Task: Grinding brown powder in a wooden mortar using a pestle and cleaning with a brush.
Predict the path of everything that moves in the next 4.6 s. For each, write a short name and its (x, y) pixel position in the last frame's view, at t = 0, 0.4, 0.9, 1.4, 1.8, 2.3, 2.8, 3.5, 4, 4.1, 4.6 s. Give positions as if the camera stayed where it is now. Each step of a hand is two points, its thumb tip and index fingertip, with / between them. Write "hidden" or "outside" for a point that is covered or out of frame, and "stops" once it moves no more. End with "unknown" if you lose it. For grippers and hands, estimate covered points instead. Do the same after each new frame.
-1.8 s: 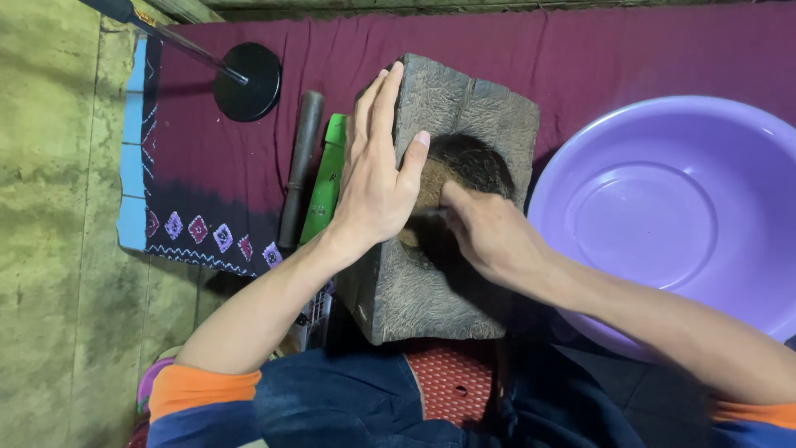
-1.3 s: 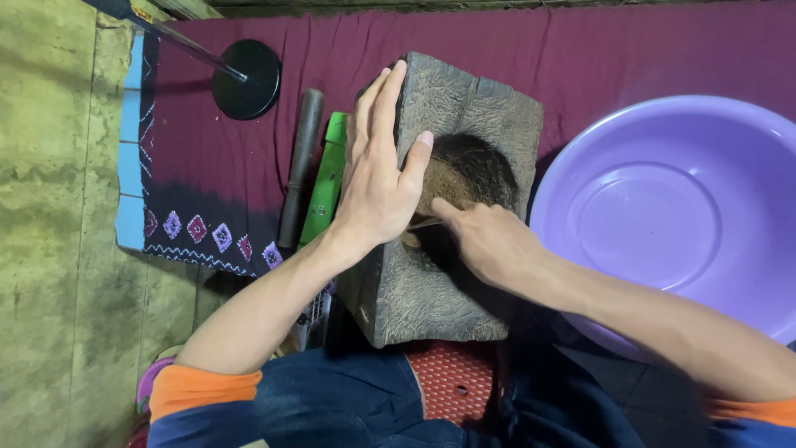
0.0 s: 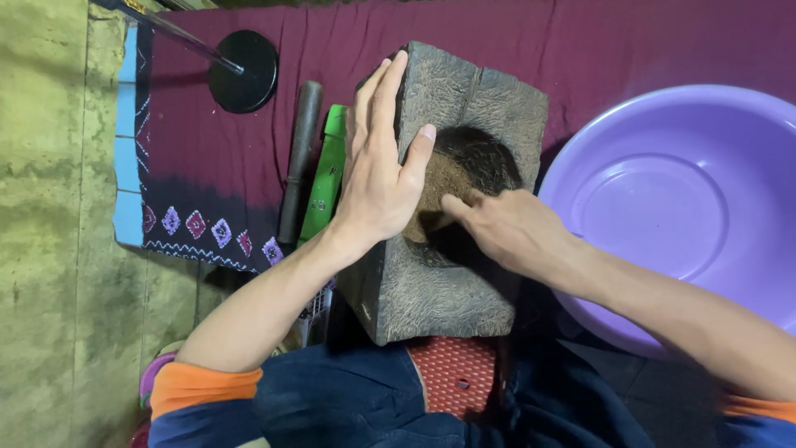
metal spoon: (448, 219) (433, 222) (436, 208) (436, 213) (460, 215) (472, 223) (451, 171) (437, 195) (448, 209) stops
right hand: (477, 219)/(458, 211) (457, 220)/(425, 208) (459, 203)/(423, 189) (462, 208)/(433, 200) (481, 205)/(455, 198) (487, 212)/(445, 208) (472, 165)/(471, 162) (462, 190)/(436, 183) (471, 201)/(449, 199) (475, 201)/(449, 202) (488, 203)/(451, 197)

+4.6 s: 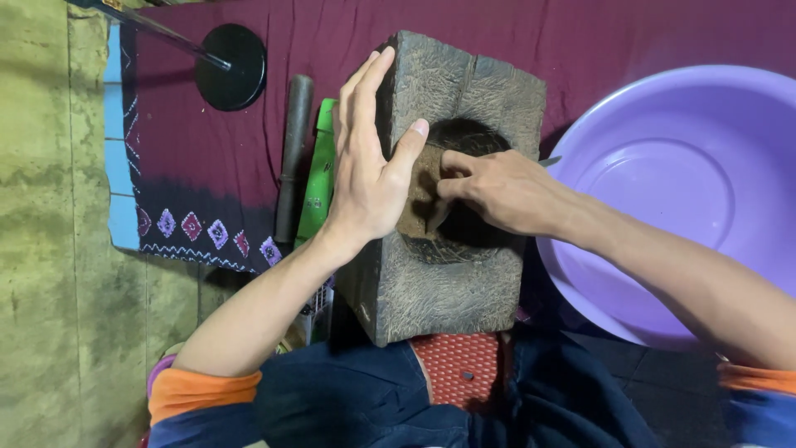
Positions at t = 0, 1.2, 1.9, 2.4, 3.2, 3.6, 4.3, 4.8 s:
metal spoon: (448, 208) (466, 207) (464, 218) (459, 211) (440, 192) (446, 200) (446, 191) (436, 163)
right hand: (484, 196)/(447, 192) (484, 197)/(462, 194) (487, 208)/(451, 201) (485, 201)/(449, 192) (462, 184)/(444, 179) (476, 191)/(450, 191) (458, 181)/(453, 178) (449, 182)/(447, 168)

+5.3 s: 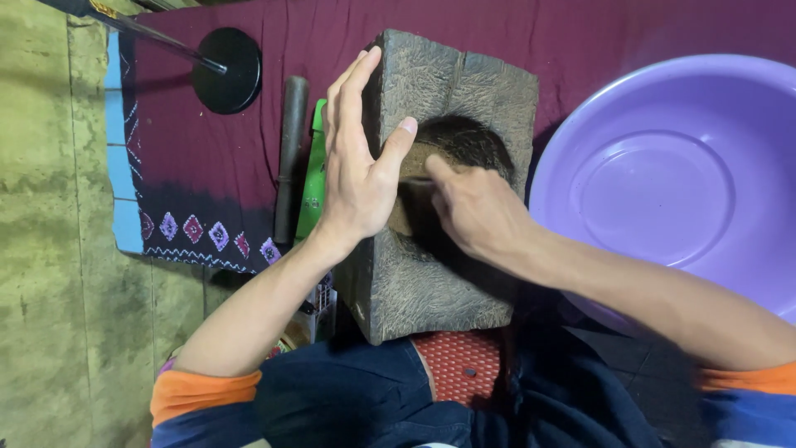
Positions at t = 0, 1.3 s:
metal spoon: (428, 182) (432, 159)
right hand: (439, 192)/(441, 183) (439, 175)/(443, 164)

